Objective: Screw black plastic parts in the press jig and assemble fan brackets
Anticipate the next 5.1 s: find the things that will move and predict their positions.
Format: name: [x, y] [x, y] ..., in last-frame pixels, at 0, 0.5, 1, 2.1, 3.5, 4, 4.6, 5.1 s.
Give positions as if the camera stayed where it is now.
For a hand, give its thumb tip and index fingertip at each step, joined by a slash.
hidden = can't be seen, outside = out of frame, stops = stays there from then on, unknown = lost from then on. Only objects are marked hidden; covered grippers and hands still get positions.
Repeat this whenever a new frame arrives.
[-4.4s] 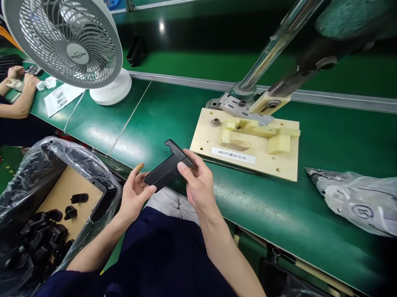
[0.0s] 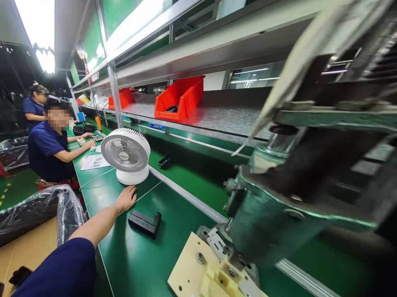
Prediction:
black L-shaped plastic bracket: [166, 162] [166, 162] [166, 162] [166, 162] [171, 164] [178, 167] [115, 220] [109, 289]
left hand: [138, 195]/[138, 189] [137, 194]/[136, 189] [134, 193]/[134, 188] [131, 193]/[133, 188] [171, 176]/[171, 165] [180, 174]/[176, 170] [125, 221]/[126, 209] [101, 255]/[100, 232]

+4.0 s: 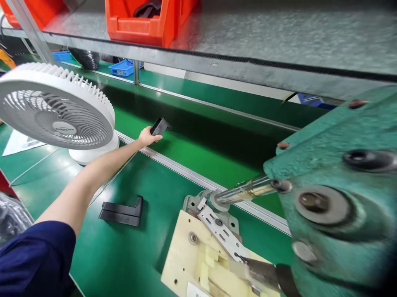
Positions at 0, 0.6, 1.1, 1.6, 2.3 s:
black L-shaped plastic bracket: [159, 128] outside outside outside outside
left hand: [161, 135]/[155, 129] [78, 262]/[56, 284] outside outside/[72, 279] outside/[63, 283]

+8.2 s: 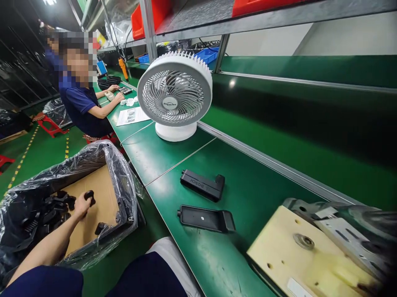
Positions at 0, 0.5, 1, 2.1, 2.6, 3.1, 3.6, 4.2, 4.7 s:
black L-shaped plastic bracket: [206, 219] [206, 219] [206, 219] [206, 219] [206, 219] [205, 232] [200, 204] [195, 196] [195, 196]
black curved plastic clamp: [89, 198] [157, 259] outside hidden outside outside stops
left hand: [93, 194]/[91, 192] [166, 257]/[165, 247] outside outside outside [193, 241]/[207, 224] [191, 212]/[203, 198] [200, 256]/[216, 249] [199, 254]/[210, 251]

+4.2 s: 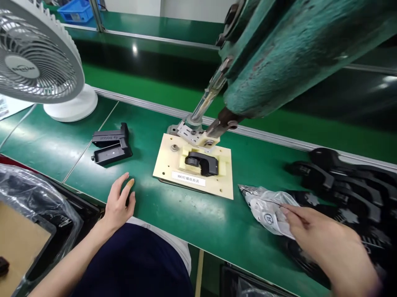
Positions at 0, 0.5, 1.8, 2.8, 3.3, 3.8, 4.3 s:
small metal screw: [281, 207] hidden [146, 204] [153, 200] [146, 200] [153, 205] [202, 154]
left hand: [131, 191]/[135, 179] [129, 191]/[134, 183] [146, 200]/[141, 194] [149, 206]/[156, 197] [144, 195]/[137, 184] [150, 204]/[141, 189] [191, 149]/[189, 136]

